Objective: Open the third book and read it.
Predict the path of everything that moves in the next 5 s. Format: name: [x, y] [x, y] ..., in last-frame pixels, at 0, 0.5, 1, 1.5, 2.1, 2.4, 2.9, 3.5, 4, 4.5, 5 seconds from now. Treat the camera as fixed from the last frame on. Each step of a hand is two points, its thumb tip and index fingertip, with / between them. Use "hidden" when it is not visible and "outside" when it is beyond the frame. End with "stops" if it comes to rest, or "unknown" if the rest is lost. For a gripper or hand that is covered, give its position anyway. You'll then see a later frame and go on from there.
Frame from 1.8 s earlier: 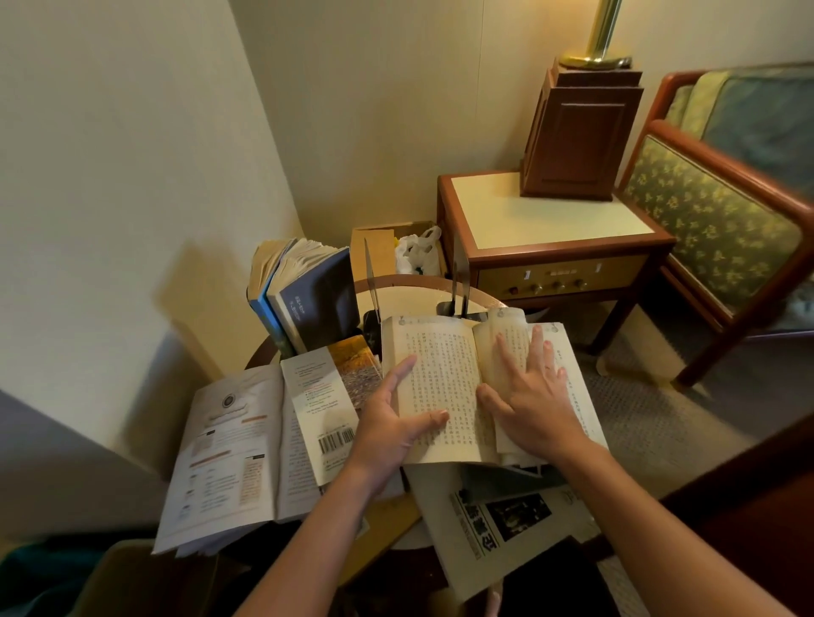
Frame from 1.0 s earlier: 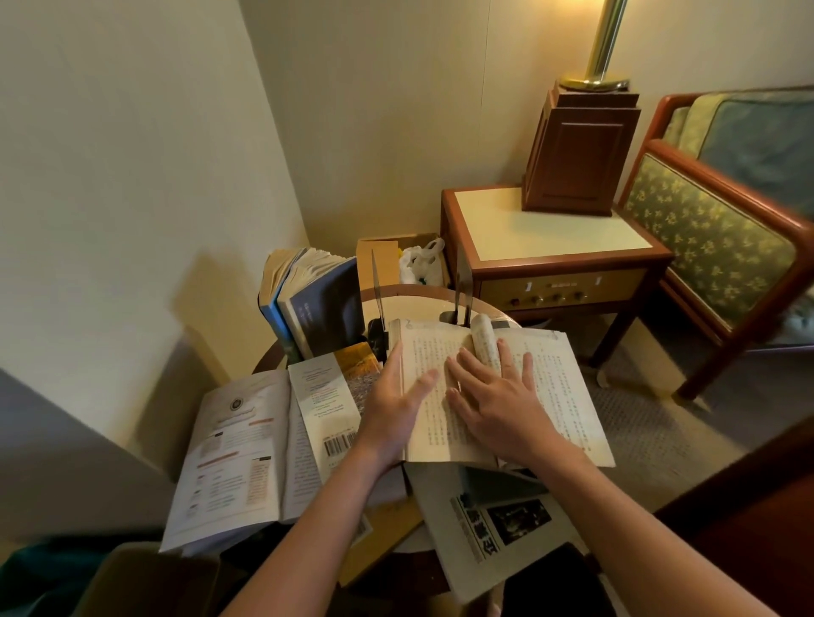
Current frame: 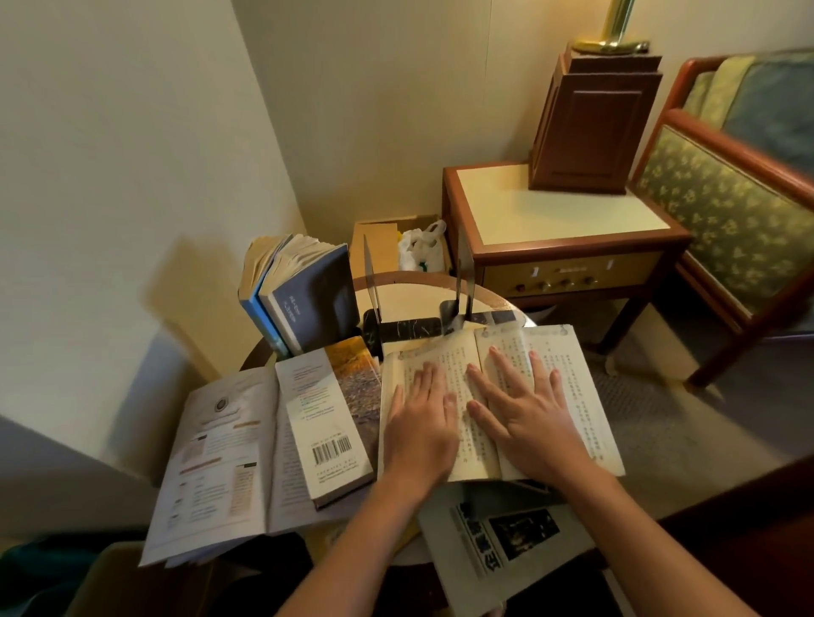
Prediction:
left hand: [449, 391]/[436, 356] [455, 357]/[442, 329] [444, 423]/[427, 386] [434, 361]/[390, 335] [434, 408]/[407, 362] [419, 389]/[395, 342] [431, 395]/[384, 355] [443, 356]/[440, 330] [446, 419]/[439, 381] [450, 433]/[436, 388] [430, 360]/[410, 333]
right hand: [474, 406]/[471, 359] [471, 403]/[471, 359] [475, 405]/[471, 359] [475, 404]/[473, 358] [477, 403]/[498, 344] [499, 366]/[530, 317] [454, 411]/[454, 361] [458, 407]/[454, 364] stops

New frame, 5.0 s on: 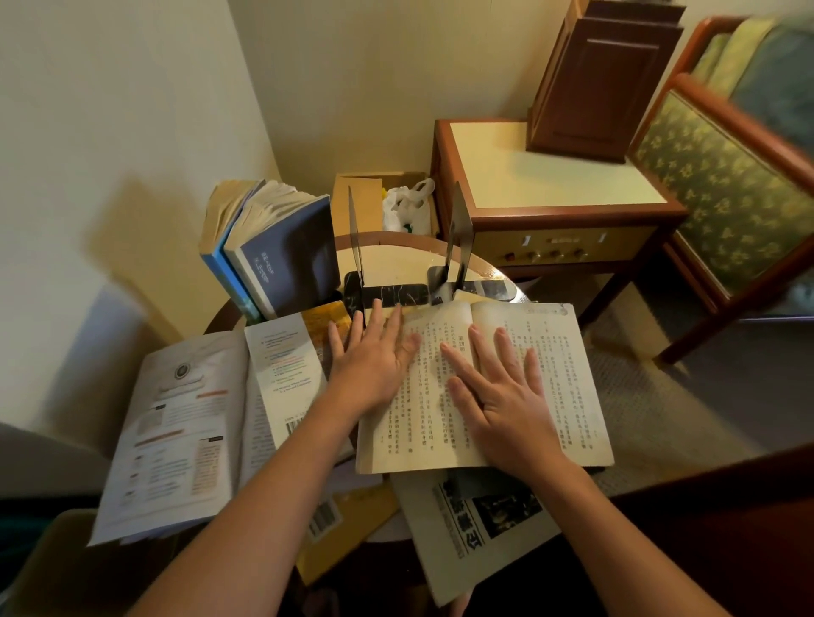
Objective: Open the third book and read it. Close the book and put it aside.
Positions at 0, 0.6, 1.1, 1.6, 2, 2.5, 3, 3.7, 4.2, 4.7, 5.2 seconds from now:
yellow paperback with blue spine: [478, 385] [480, 384] [484, 400] [485, 401] [488, 391] [541, 393] [426, 407] [373, 441] [325, 466] [230, 269] [274, 230]
left hand: [418, 332]/[396, 301] [410, 385]/[385, 332] [421, 425]/[415, 372] [422, 418]/[417, 367] [448, 380]/[410, 294] [538, 438]/[528, 385] [390, 369]/[344, 296] [366, 434]/[293, 311] [296, 375]/[331, 366] [203, 205]/[236, 195] [251, 176]/[268, 169]
right hand: [451, 380]/[445, 339] [453, 380]/[450, 336] [522, 402]/[553, 362] [555, 403]/[596, 343] [547, 378]/[555, 315] [562, 377]/[562, 359] [473, 342]/[460, 339] [411, 333]/[417, 331] [352, 347]/[359, 329] [429, 362]/[449, 324] [431, 367]/[452, 323]

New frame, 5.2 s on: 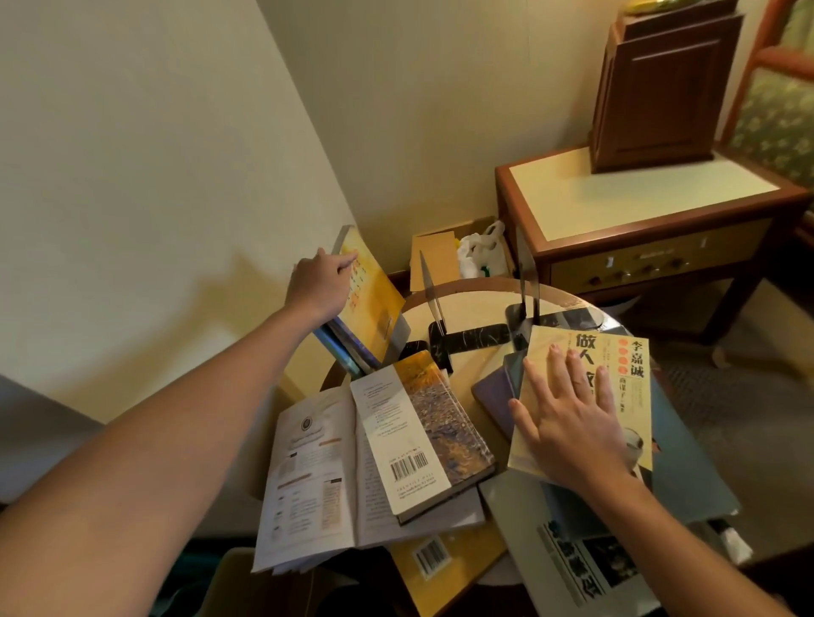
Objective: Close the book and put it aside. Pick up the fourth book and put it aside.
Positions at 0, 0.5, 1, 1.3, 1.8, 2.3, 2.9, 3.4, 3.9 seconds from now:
yellow paperback with blue spine: [364, 299] [393, 312] [399, 311] [400, 309] [374, 332] stops
cream book with large black Chinese title: [582, 401] [582, 401] [582, 401] [582, 401] [582, 401] [593, 435] [556, 472] [483, 528] [370, 584]
left hand: [343, 261]/[355, 252] [381, 305]/[384, 266] [388, 312]/[387, 269] [400, 316]/[388, 271] [527, 410]/[516, 362] [547, 445]/[540, 392] [537, 471]/[537, 421] [441, 456]/[441, 379] [374, 464]/[412, 422]
right hand: [517, 403]/[532, 358] [515, 400]/[531, 355] [516, 400]/[532, 354] [516, 401]/[532, 354] [550, 418]/[564, 368] [571, 445]/[591, 396] [561, 442]/[561, 410] [528, 417]/[508, 368] [435, 429]/[409, 362]

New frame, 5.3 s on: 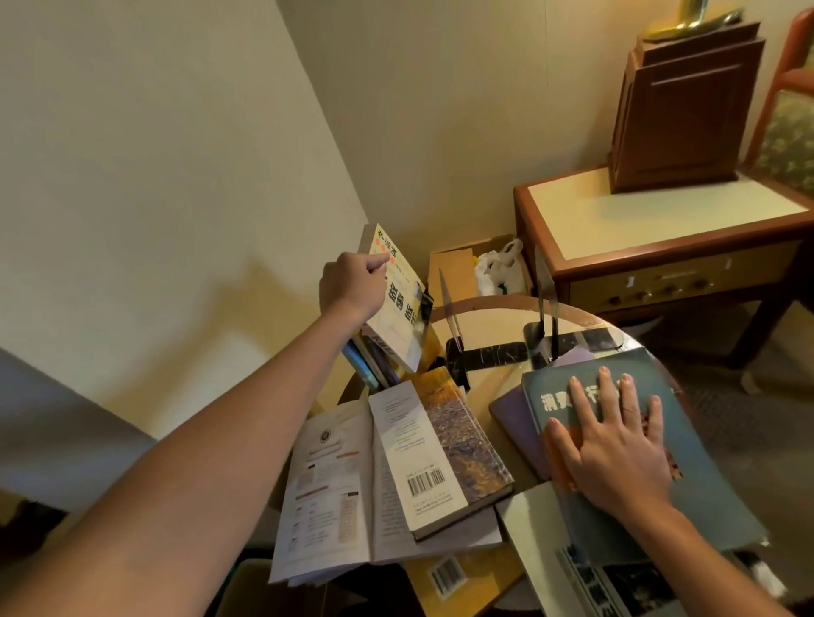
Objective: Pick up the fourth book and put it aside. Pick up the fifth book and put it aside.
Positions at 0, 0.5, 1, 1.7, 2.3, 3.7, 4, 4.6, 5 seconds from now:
cream book with large black Chinese title: [396, 298] [407, 320] [415, 327] [414, 321] [395, 328] stops
thick book with white and ochre picture cover: [439, 449] [439, 449] [439, 449] [439, 449] [439, 449] [424, 447] [421, 448] [431, 472] [426, 459]
left hand: [377, 261]/[383, 249] [389, 291]/[395, 280] [401, 320]/[405, 280] [418, 323]/[404, 280] [423, 396]/[410, 347] [414, 502]/[384, 453] [409, 502]/[377, 455] [402, 518]/[386, 460] [384, 535]/[364, 435]
right hand: [556, 420]/[578, 376] [554, 419]/[577, 379] [554, 421]/[577, 377] [554, 421]/[578, 376] [554, 449]/[569, 401] [436, 481]/[470, 421] [428, 475]/[455, 414] [457, 486]/[452, 445] [445, 454]/[460, 376]

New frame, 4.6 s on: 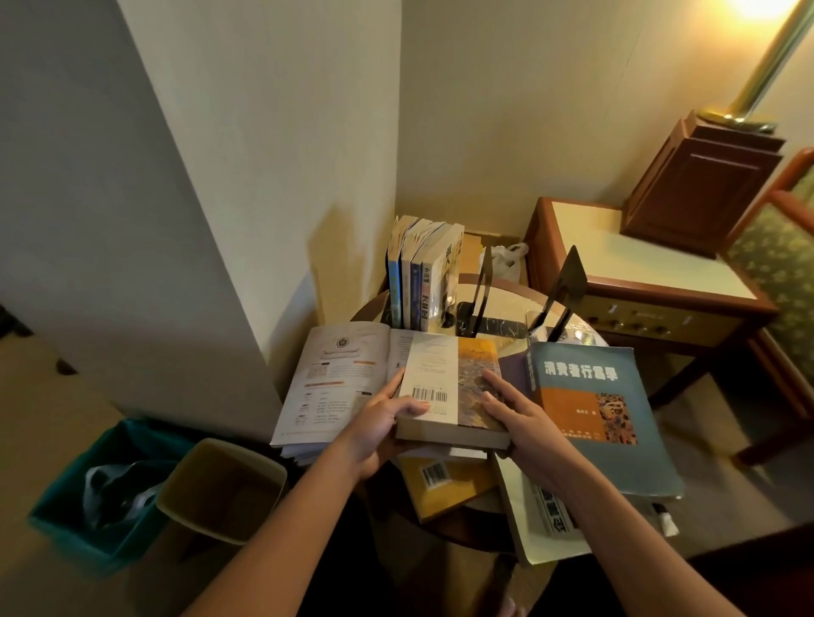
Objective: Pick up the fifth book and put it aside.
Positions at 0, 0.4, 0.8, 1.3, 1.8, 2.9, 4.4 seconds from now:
thick book with white and ochre picture cover: [454, 388] [472, 369] [477, 365] [495, 376] [507, 397] [477, 270] [438, 274]
left hand: [428, 413]/[414, 370] [430, 413]/[425, 337] [475, 352]/[443, 315] [495, 347]/[459, 293] [509, 381]/[466, 337] [448, 377]/[435, 342] [447, 377]/[435, 345]
right hand: [482, 400]/[479, 372] [499, 365]/[521, 314] [486, 359]/[519, 305] [509, 368]/[525, 322] [528, 389]/[511, 344] [495, 224]/[490, 194] [437, 251]/[441, 225]

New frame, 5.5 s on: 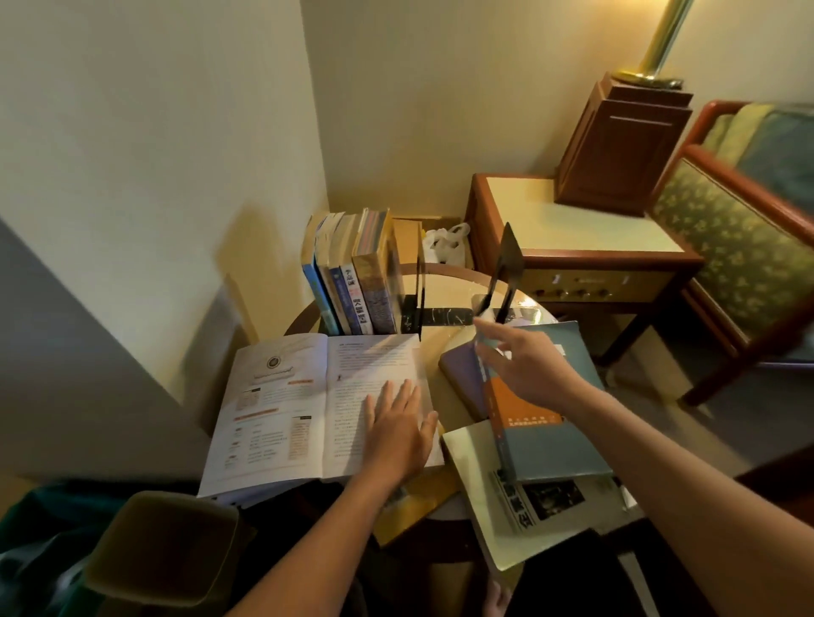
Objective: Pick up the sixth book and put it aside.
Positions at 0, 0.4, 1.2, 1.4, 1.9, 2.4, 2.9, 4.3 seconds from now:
teal and orange textbook: [541, 402] [541, 399] [539, 401] [535, 403] [524, 392] [518, 323] [525, 327] [569, 382]
left hand: [432, 407]/[417, 378] [510, 422]/[491, 381] [525, 419]/[488, 373] [521, 414]/[483, 369] [491, 352]/[485, 323] [490, 304]/[506, 245] [512, 287]/[517, 280] [563, 400]/[544, 365]
right hand: [479, 346]/[473, 316] [564, 432]/[568, 393] [560, 423]/[575, 376] [556, 419]/[563, 377] [564, 416]/[572, 340] [539, 344]/[576, 263] [543, 279]/[584, 245] [626, 355]/[647, 313]

